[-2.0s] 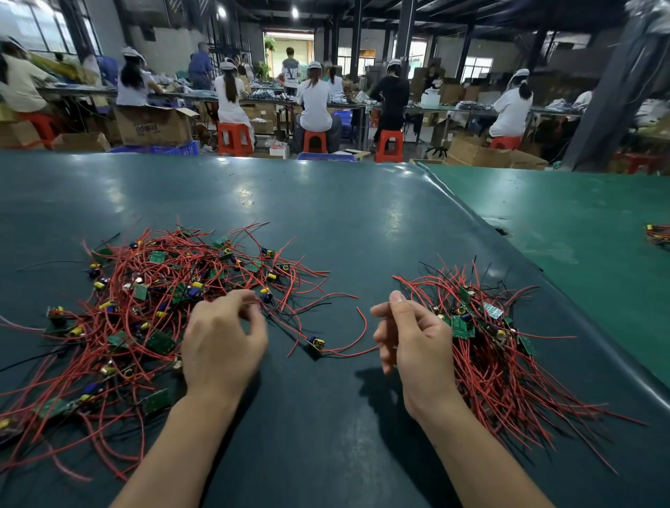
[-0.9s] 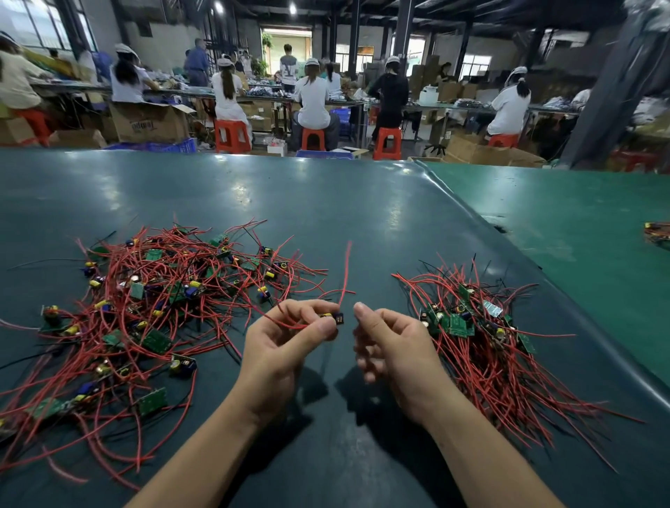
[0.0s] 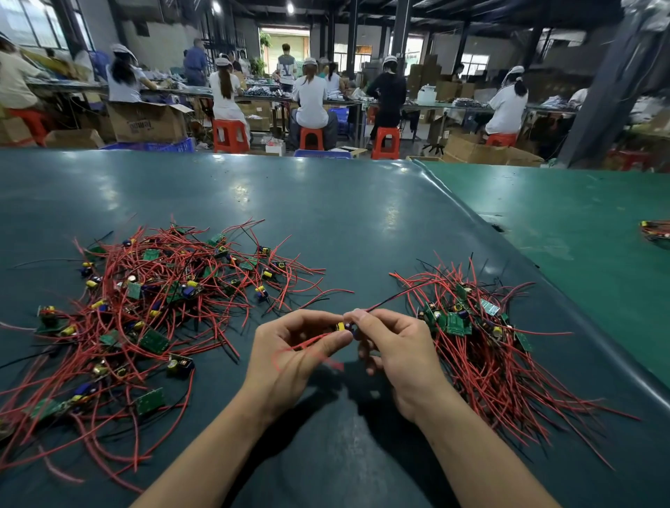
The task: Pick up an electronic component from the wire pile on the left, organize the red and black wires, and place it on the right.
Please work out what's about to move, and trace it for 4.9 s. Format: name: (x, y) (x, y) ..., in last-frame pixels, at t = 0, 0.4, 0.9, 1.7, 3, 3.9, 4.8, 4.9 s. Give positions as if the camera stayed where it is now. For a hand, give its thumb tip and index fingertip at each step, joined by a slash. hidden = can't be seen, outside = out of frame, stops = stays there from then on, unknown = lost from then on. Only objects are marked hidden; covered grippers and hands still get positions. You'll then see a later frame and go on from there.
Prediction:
small green circuit board with red and black wires: (347, 328) (343, 322) (332, 316) (317, 306) (324, 354) (332, 383) (328, 365) (329, 373)
left hand: (350, 341)/(343, 323) (342, 332)/(339, 319) (337, 327)/(332, 310) (314, 316)/(313, 302) (336, 318)/(342, 333) (362, 355)/(348, 371) (346, 334)/(343, 356) (357, 344)/(343, 363)
right hand: (351, 313)/(341, 324) (402, 290)/(385, 296) (416, 284)/(401, 287) (357, 298)/(341, 313) (342, 319)/(335, 328) (382, 315)/(367, 298) (351, 315)/(337, 326) (365, 304)/(353, 315)

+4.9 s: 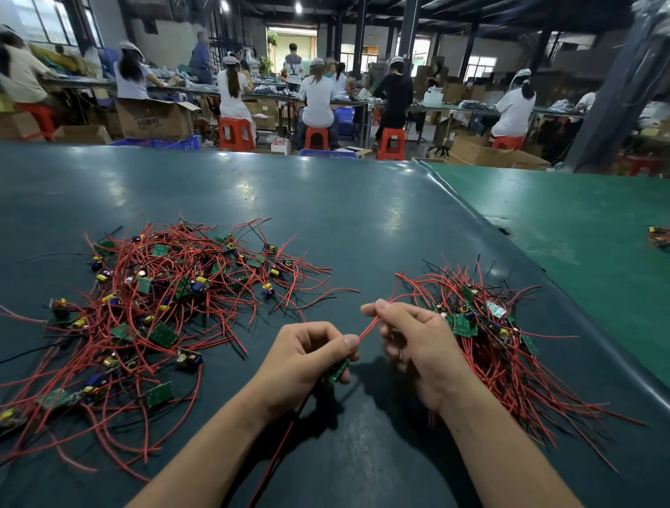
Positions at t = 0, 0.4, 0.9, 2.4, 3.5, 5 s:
small green circuit board with red and black wires: (337, 370) (335, 375) (334, 351) hidden hidden hidden
small green circuit board with red and black wires: (268, 290) (268, 290) (268, 290) (268, 299) (342, 311) (345, 332)
left hand: (366, 342)/(351, 361) (359, 343)/(351, 364) (332, 306)/(335, 323) (309, 322)/(308, 324) (345, 313)/(345, 307) (347, 322)/(341, 347)
right hand: (373, 303)/(361, 313) (412, 285)/(398, 304) (333, 350)/(342, 338) (406, 284)/(390, 306) (363, 312)/(354, 313) (408, 288)/(391, 300)

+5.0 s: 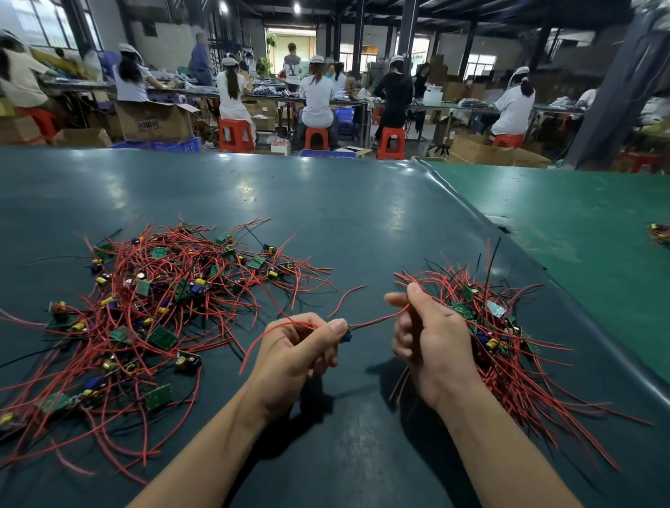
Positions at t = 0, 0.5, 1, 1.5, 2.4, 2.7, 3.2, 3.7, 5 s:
small green circuit board with red and black wires: (343, 333) (337, 329) (347, 338) (330, 333) (300, 321) (346, 318) (351, 322) (357, 339) (357, 338)
left hand: (345, 324)/(339, 349) (340, 318)/(337, 344) (350, 327)/(340, 353) (331, 323)/(312, 352) (308, 297)/(308, 314) (345, 334)/(347, 327) (351, 327)/(354, 341) (363, 343)/(342, 360) (367, 346)/(341, 360)
right hand: (407, 289)/(390, 301) (403, 293)/(397, 294) (402, 289)/(390, 299) (415, 286)/(401, 283) (368, 309)/(372, 294) (353, 312)/(339, 325) (348, 321)/(334, 317) (371, 309)/(361, 309) (373, 306)/(362, 316)

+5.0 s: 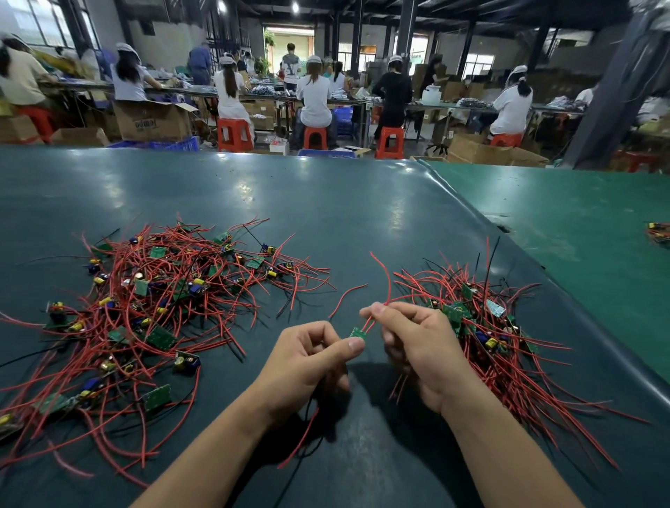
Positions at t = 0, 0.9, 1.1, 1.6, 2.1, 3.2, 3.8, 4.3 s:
small green circuit board with red and black wires: (356, 337) (373, 359) (370, 353) (381, 296) hidden hidden hidden hidden
small green circuit board with red and black wires: hidden hidden hidden hidden hidden (238, 310) (335, 321) (351, 309)
left hand: (367, 346)/(340, 359) (376, 372)/(344, 380) (374, 364)/(343, 376) (306, 290)/(338, 322) (279, 290)/(289, 307) (312, 317)/(317, 303) (352, 344)/(343, 343) (357, 335)/(352, 330)
right hand: (372, 305)/(362, 316) (439, 283)/(418, 291) (438, 279)/(416, 287) (375, 302)/(373, 292) (453, 288)/(422, 286) (331, 340)/(329, 339) (376, 301)/(367, 298) (423, 276)/(400, 290)

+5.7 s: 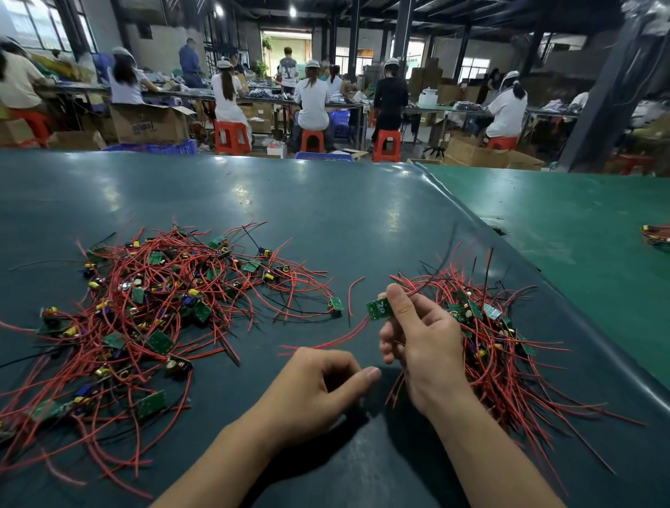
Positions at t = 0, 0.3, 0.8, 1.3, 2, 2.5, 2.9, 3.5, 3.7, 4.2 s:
small green circuit board with red and black wires: (380, 308) (364, 311) (350, 320) (342, 334) (340, 333) (320, 319) (331, 330) (335, 319) (343, 319) (326, 327)
left hand: (377, 370)/(359, 393) (362, 332)/(360, 322) (334, 323)/(331, 328) (342, 327)/(343, 329) (341, 323)/(338, 330) (317, 307)/(317, 316) (327, 313)/(333, 326) (309, 304)/(329, 311) (284, 292)/(307, 305) (275, 295)/(298, 309)
right hand: (389, 289)/(388, 309) (375, 299)/(364, 304) (361, 305)/(360, 319) (358, 304)/(361, 326) (390, 294)/(385, 311) (475, 282)/(464, 298) (336, 327)/(331, 320) (330, 329)/(341, 322) (336, 325)/(350, 324) (323, 335)/(332, 333)

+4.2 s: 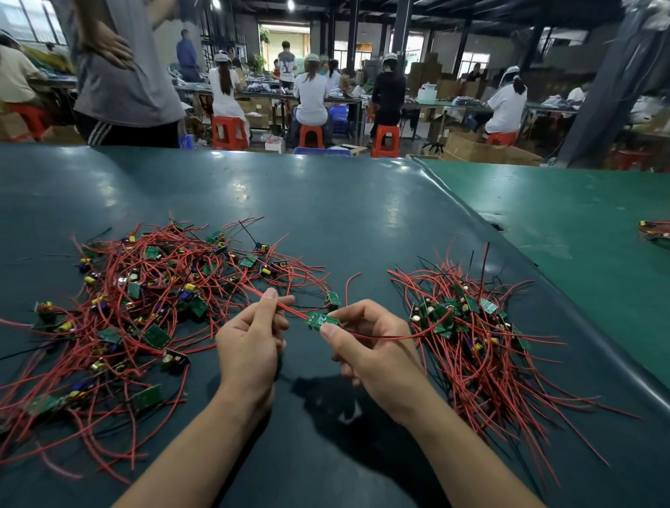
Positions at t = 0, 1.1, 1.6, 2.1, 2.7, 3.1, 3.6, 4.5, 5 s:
small green circuit board with red and black wires: (322, 322) (398, 282) hidden hidden hidden hidden hidden hidden hidden
small green circuit board with red and black wires: hidden hidden (187, 291) (194, 301) (216, 285) (340, 317) (323, 310) (342, 342) (328, 341)
left hand: (272, 290)/(295, 304) (214, 293)/(227, 300) (263, 315)/(246, 294) (228, 317)/(204, 310) (225, 285)/(204, 271) (327, 332)/(339, 299) (330, 313)/(321, 305) (344, 332)/(347, 330) (338, 328)/(340, 330)
right hand: (319, 329)/(329, 327) (392, 286)/(404, 283) (460, 290)/(405, 280) (412, 273)/(363, 292) (405, 276)/(363, 296) (348, 310)/(334, 304) (340, 317)/(336, 310) (345, 316)/(335, 317) (340, 322)/(335, 317)

